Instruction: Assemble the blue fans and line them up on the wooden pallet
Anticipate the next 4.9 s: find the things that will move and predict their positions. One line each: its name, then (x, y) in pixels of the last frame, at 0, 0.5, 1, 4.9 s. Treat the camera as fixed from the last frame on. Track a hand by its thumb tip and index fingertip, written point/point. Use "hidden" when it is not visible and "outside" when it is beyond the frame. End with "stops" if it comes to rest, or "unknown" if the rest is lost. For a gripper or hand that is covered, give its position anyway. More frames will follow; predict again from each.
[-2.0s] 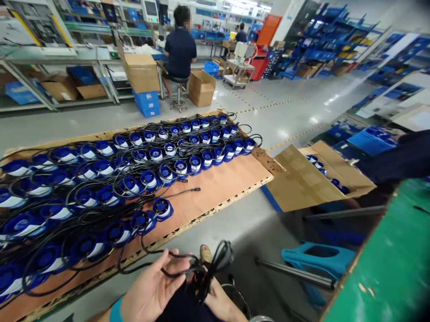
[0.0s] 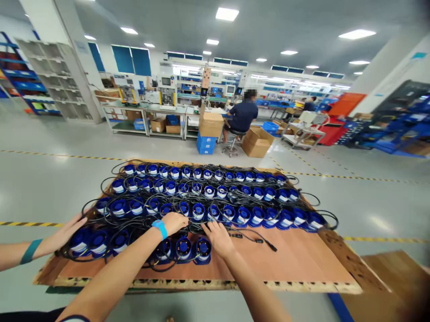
left hand: (187, 224)/(187, 229) (154, 280)/(149, 295) unknown
right hand: (209, 233)/(200, 223) (212, 281)/(208, 279) (187, 270)/(186, 268) outside

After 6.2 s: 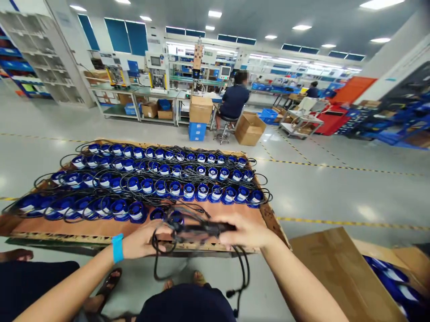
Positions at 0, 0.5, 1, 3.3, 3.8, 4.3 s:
black cable bundle: (198, 231) (164, 203) (168, 203) hidden hidden hidden
left hand: (161, 246)/(171, 232) (141, 200)/(145, 198) (146, 244)/(144, 248) unknown
right hand: (219, 240)/(210, 233) (181, 206)/(181, 201) (203, 232)/(214, 212) outside outside outside

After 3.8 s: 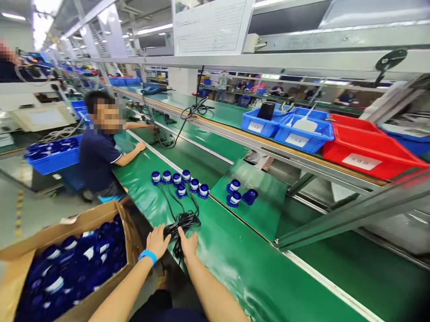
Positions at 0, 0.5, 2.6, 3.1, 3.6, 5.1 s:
pair of blue fans: (161, 178) (161, 178) (143, 191) hidden hidden hidden
pair of blue fans: (199, 189) (199, 189) (205, 181) outside hidden hidden
black cable bundle: (179, 226) (187, 224) (165, 209) outside hidden hidden
black cable bundle: (189, 221) (191, 222) (177, 210) outside hidden hidden
left hand: (169, 237)/(166, 228) (159, 214)/(164, 207) (139, 204)/(141, 202) unknown
right hand: (179, 228)/(194, 231) (189, 239)/(196, 225) (204, 181)/(199, 180) unknown

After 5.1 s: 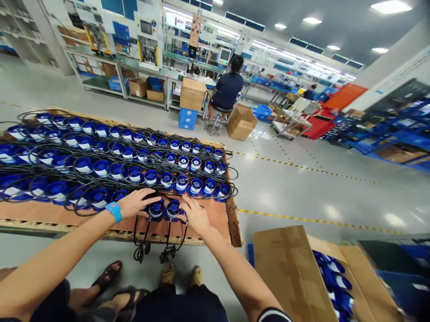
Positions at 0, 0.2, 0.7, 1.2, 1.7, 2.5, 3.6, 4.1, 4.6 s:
pair of blue fans: (180, 212) (182, 213) (183, 213) (189, 216) (184, 214) stops
black cable bundle: (141, 250) (141, 250) (141, 250) (141, 250) (141, 250) (141, 250) (158, 251) (172, 293) (177, 206)
left hand: (149, 212)/(157, 198) (150, 213)/(156, 199) (139, 219)/(151, 205) (159, 212)/(164, 202) (147, 206)/(154, 193) (156, 221)/(159, 203) (161, 245)/(160, 247) (160, 285)/(157, 295) (130, 204)/(136, 189)
right hand: (178, 218)/(179, 207) (187, 222)/(189, 204) (190, 222)/(198, 202) (196, 222)/(201, 209) (194, 217)/(194, 204) (183, 221)/(184, 202) (198, 296)/(197, 297) outside/(159, 294) (212, 216)/(205, 203)

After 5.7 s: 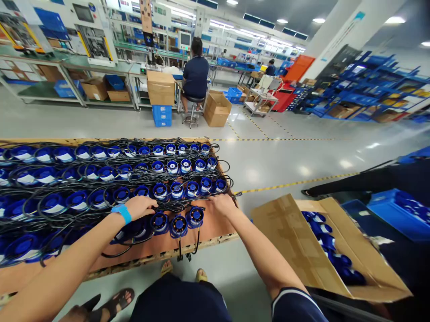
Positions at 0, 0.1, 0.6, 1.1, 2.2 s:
black cable bundle: (179, 205) (178, 205) (176, 207) (166, 209) hidden
black cable bundle: (183, 257) (183, 257) (183, 257) (178, 300) (149, 203)
left hand: (154, 210)/(157, 208) (155, 211)/(157, 209) (159, 211)/(159, 206) outside/(170, 295) (97, 213)/(94, 208)
right hand: (212, 202)/(208, 199) (211, 204)/(206, 196) (201, 282)/(198, 260) (172, 275)/(174, 292) (188, 198)/(179, 191)

